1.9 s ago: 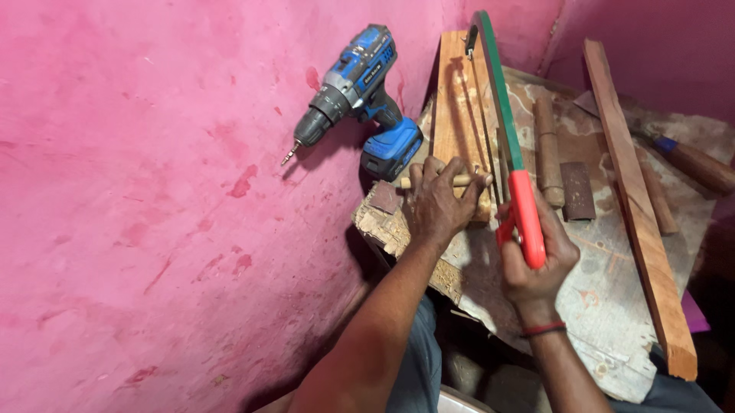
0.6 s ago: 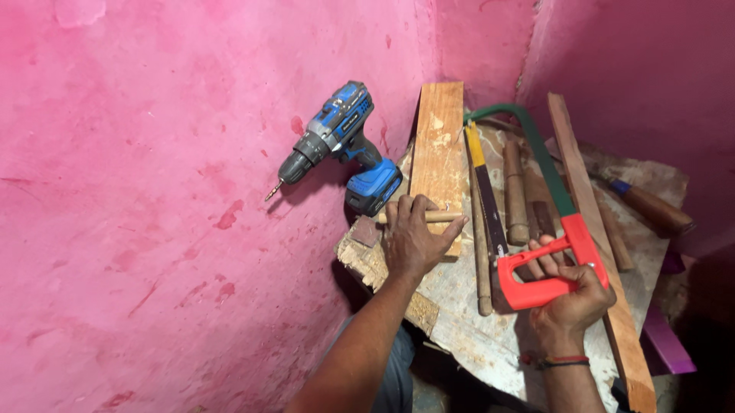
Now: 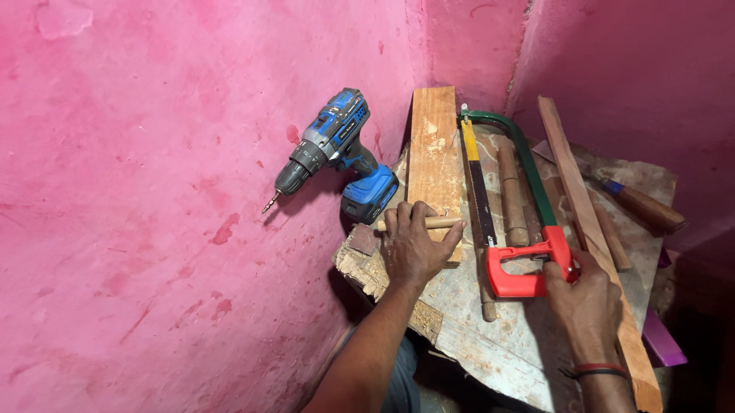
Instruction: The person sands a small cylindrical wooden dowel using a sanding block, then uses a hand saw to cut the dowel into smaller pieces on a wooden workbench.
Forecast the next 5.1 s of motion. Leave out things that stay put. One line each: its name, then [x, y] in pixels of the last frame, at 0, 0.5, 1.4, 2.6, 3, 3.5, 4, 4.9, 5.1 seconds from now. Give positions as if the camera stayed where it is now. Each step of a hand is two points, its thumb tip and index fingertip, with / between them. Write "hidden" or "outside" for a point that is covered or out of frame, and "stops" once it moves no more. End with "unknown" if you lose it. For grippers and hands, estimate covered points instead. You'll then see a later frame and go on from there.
hacksaw with green frame and red handle: [517, 209] [516, 209] [532, 209] stops
right hand: [549, 267]/[573, 254] [488, 263]/[515, 237] [506, 265]/[519, 246] [495, 266]/[509, 270] [474, 287]/[485, 288] [511, 252]/[518, 248] [525, 246]/[536, 237] [529, 251]/[544, 230] [523, 248]/[544, 243]

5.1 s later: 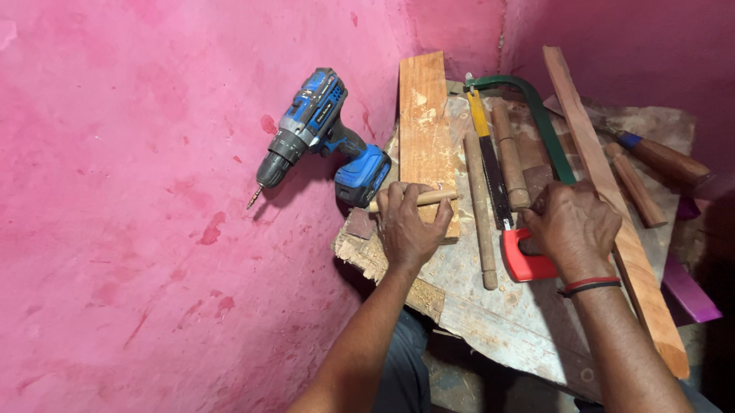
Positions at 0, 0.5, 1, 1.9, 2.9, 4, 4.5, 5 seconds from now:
hacksaw with green frame and red handle: [529, 177] [529, 177] [529, 177] [531, 180] [556, 167] [494, 166] [482, 164] [488, 163]
curved brown sandpaper piece: [540, 202] [543, 178] [486, 165] [459, 183] stops
right hand: [524, 217]/[545, 209] [520, 203]/[568, 194] [474, 180]/[495, 179] [567, 244]/[595, 238] [648, 204]/[620, 183] [542, 222]/[535, 180] [536, 231]/[528, 185] [540, 234]/[537, 187]

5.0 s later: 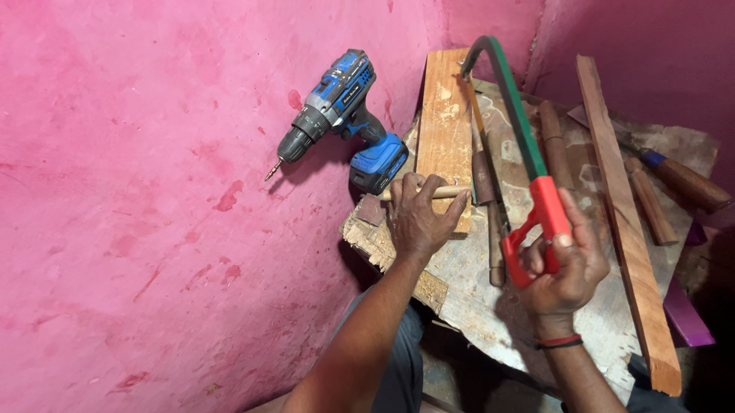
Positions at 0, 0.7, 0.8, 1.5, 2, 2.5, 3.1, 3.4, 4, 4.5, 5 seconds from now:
hacksaw with green frame and red handle: [517, 163] [521, 172] [520, 174] [519, 190] [575, 182] [514, 173] [492, 181] [490, 186] [476, 193] [488, 195] [487, 196]
curved brown sandpaper piece: [482, 179] [482, 179] [482, 179] [500, 182] [559, 173] [523, 177] stops
long brown wooden rod: [495, 213] [495, 213] [495, 213] [512, 210] [561, 214] [553, 206] [544, 198] stops
right hand: [563, 238]/[565, 192] [549, 245]/[543, 203] [544, 247]/[536, 210] [538, 267]/[529, 234] [597, 265]/[614, 212] [549, 259]/[560, 207] [513, 273]/[524, 221] [498, 275]/[514, 219] [475, 278]/[499, 232] [485, 284]/[509, 238] [499, 283]/[516, 240]

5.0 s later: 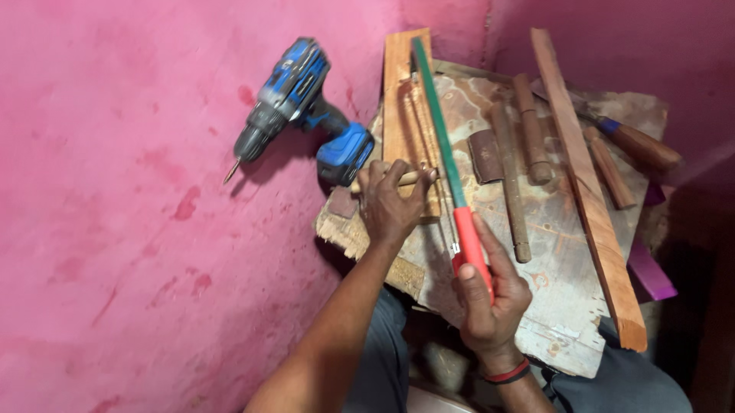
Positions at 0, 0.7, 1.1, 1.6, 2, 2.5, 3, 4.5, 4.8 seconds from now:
hacksaw with green frame and red handle: [449, 178] [436, 181] [432, 181] [432, 188] [431, 186] [435, 184] [433, 181] [437, 174] [438, 176]

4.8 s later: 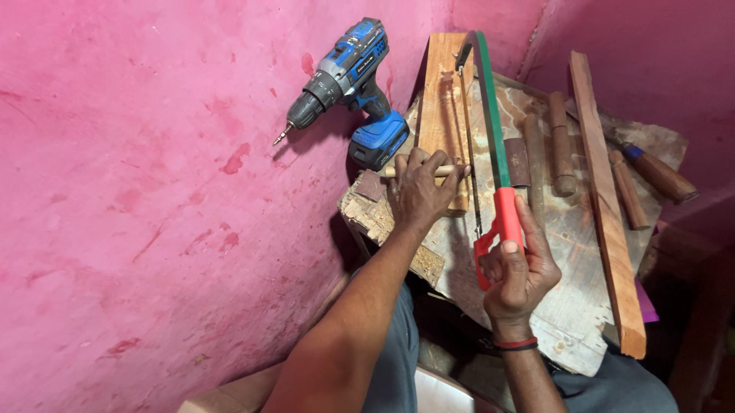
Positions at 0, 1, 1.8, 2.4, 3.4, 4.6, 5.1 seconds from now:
hacksaw with green frame and red handle: [491, 164] [484, 162] [490, 185] [487, 159] [485, 168] [479, 122] [480, 144]
left hand: [463, 171]/[445, 171] [460, 168]/[446, 161] [462, 169]/[445, 159] stops
right hand: [511, 241]/[520, 201] [505, 241]/[517, 201] [515, 274]/[525, 233] [507, 234]/[518, 195] [506, 245]/[515, 207] [503, 180]/[510, 146] [503, 209]/[511, 175]

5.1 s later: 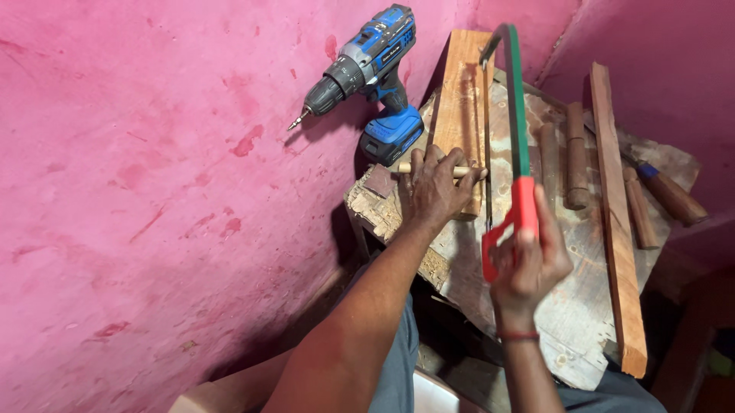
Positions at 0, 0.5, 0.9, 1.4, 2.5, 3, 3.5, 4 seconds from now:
hacksaw with green frame and red handle: [511, 155] [513, 131] [516, 140] [513, 132] [511, 115] [516, 191] [516, 121] [517, 198]
right hand: [529, 227]/[539, 191] [533, 192]/[542, 160] [534, 203]/[543, 168] [532, 197]/[540, 163] [528, 174]/[538, 143] [535, 280]/[548, 240] [529, 180]/[540, 147] [535, 290]/[548, 249]

